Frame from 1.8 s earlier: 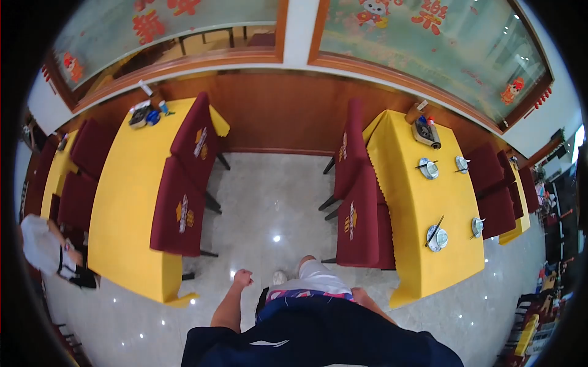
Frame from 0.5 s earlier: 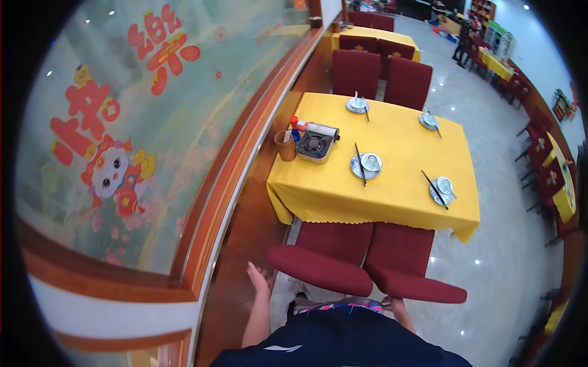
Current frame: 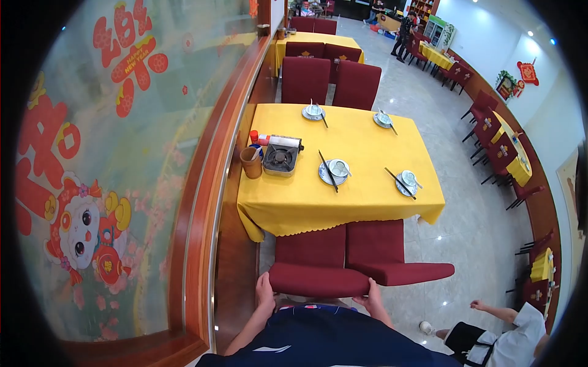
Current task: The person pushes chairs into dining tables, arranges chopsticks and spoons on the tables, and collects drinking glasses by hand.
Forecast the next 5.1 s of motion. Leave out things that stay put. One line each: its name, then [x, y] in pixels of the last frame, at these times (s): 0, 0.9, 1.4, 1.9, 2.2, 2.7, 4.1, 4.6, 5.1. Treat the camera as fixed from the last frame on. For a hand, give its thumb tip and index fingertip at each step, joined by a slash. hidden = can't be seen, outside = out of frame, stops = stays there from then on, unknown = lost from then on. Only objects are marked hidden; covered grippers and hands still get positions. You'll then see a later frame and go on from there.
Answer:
maroon covered chair: [314, 271] [316, 267] [318, 265] [324, 249] [323, 248] [331, 238] stops
maroon covered chair: [390, 259] [390, 259] [390, 259] [390, 259] [390, 259] [397, 266] [396, 239] [399, 229] [403, 222]
left hand: [266, 273]/[268, 271] [274, 267]/[273, 263] [275, 263]/[275, 257] [280, 239]/[281, 239] [303, 250]/[301, 254] [395, 258]/[377, 262] [367, 232]/[365, 236] [364, 223]/[363, 223] [381, 211]/[371, 224]
right hand: [370, 280]/[367, 280] [369, 274]/[370, 273] [371, 267]/[371, 269] [376, 262]/[376, 261] [425, 294]/[418, 296] [448, 263]/[445, 264] [449, 228]/[446, 230] [446, 214]/[443, 216] [453, 217]/[449, 216]

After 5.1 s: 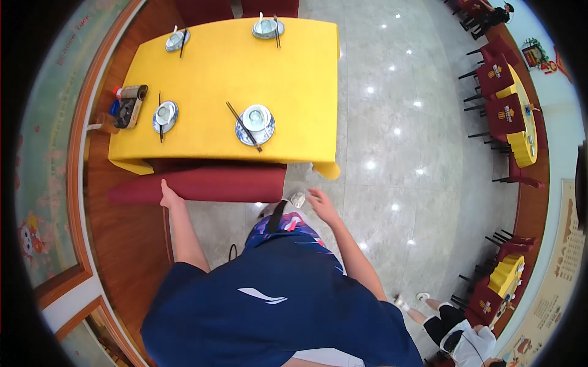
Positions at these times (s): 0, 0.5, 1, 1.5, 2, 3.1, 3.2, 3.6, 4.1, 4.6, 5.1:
maroon covered chair: [228, 183] [240, 171] stops
maroon covered chair: [270, 7] [270, 7] [270, 7] [270, 7] [270, 7] [270, 7] [270, 7] [270, 4] [271, 10] [272, 26] [277, 31]
left hand: [163, 179]/[164, 188] [178, 180]/[172, 194] [265, 184]/[260, 203] [327, 104]/[317, 109] [338, 37]/[322, 39] outside outside outside outside outside outside
right hand: [309, 197]/[310, 190] [394, 231]/[392, 230] [427, 115]/[424, 117] [409, 83]/[407, 87] [409, 50]/[407, 54] outside outside outside outside outside outside

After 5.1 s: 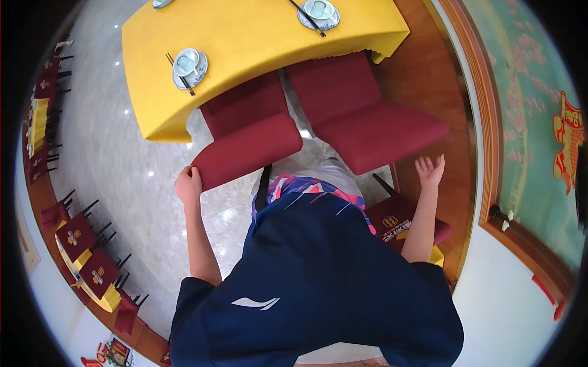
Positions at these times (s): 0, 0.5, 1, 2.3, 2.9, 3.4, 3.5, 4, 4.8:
maroon covered chair: [246, 139] [236, 143] [221, 141] [221, 141] [221, 141] [221, 141] [221, 141] [228, 128] [230, 121]
maroon covered chair: [367, 121] [365, 125] [360, 124] [357, 131] [349, 108] [349, 83] [349, 75] [349, 65] [335, 66]
left hand: [193, 167]/[193, 166] [291, 132]/[289, 125] [362, 152]/[359, 137] [353, 177]/[350, 156] [332, 142]/[327, 119] [330, 105]/[320, 85] [328, 98]/[317, 77] [281, 109]/[263, 90] [244, 91]/[237, 89]
right hand: [440, 155]/[431, 155] [434, 126]/[437, 123] [430, 130]/[435, 127] [421, 132]/[424, 131] [409, 102]/[416, 103] [403, 66]/[409, 73] [401, 58]/[408, 65] [398, 43]/[399, 44] [336, 36]/[341, 39]

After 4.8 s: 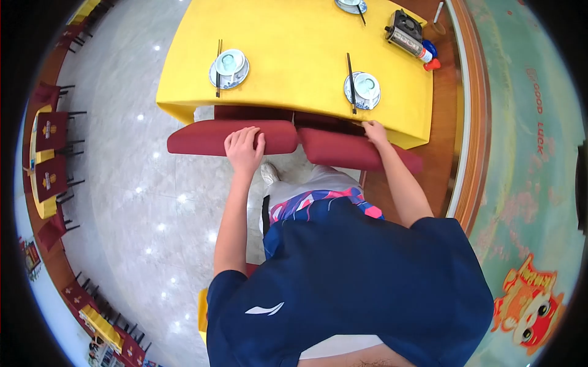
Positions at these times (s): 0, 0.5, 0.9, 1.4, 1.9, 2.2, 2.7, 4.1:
pair of black chopsticks: [351, 83] [350, 79] [321, 69] [172, 196] [153, 194] [135, 180] [126, 156] [98, 76]
pair of black chopsticks: [219, 68] [219, 68] [219, 68] [219, 68] [219, 68] [219, 68] [210, 67] [98, 74]
left hand: [262, 135]/[257, 129] [265, 130]/[264, 126] [256, 137]/[254, 131] [166, 196]/[172, 177] [146, 188]/[155, 175] [131, 173]/[136, 162] [123, 150]/[130, 142] [96, 72]/[104, 67]
right hand: [364, 122]/[367, 124] [352, 104]/[349, 112] [334, 105]/[330, 111] [213, 213]/[218, 217] [216, 96]/[223, 99] [215, 87]/[218, 93] [203, 92]/[203, 98] [97, 93]/[99, 99]

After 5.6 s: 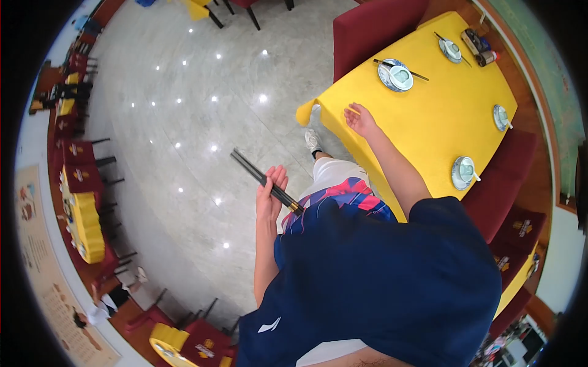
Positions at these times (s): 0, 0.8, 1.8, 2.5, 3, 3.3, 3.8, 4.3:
pair of black chopsticks: [266, 182] hidden outside outside outside outside outside outside
pair of black chopsticks: [266, 182] hidden outside hidden hidden hidden hidden hidden
pair of black chopsticks: [401, 70] [405, 75] [309, 14] outside outside hidden hidden hidden
right hand: [353, 104]/[348, 106] [383, 60]/[376, 61] [306, 3]/[300, 8] outside outside outside [435, 22]/[429, 26] [443, 38]/[438, 39]

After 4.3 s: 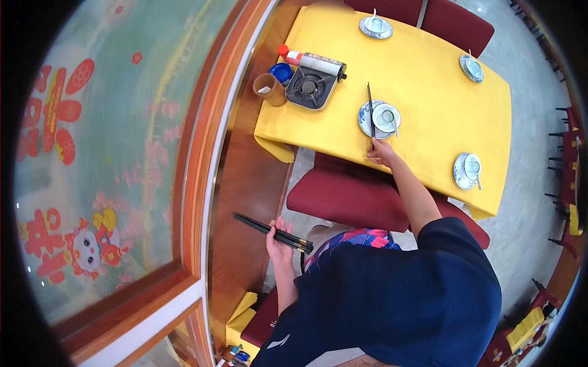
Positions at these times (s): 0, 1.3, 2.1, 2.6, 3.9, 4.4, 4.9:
pair of black chopsticks: [273, 232] [395, 256] [451, 319] [498, 311] [545, 292] [557, 284] [563, 278]
pair of black chopsticks: [371, 112] [401, 256] hidden hidden hidden hidden hidden
left hand: [272, 229]/[273, 222] [399, 265]/[405, 262] [446, 324]/[444, 324] [492, 316]/[488, 317] [541, 298]/[536, 300] [556, 286]/[551, 289] [561, 280]/[559, 279]
right hand: [373, 137]/[371, 142] [381, 286]/[376, 282] [447, 331]/[447, 323] [517, 309]/[517, 301] [551, 291]/[551, 286] [560, 285]/[560, 283] unknown

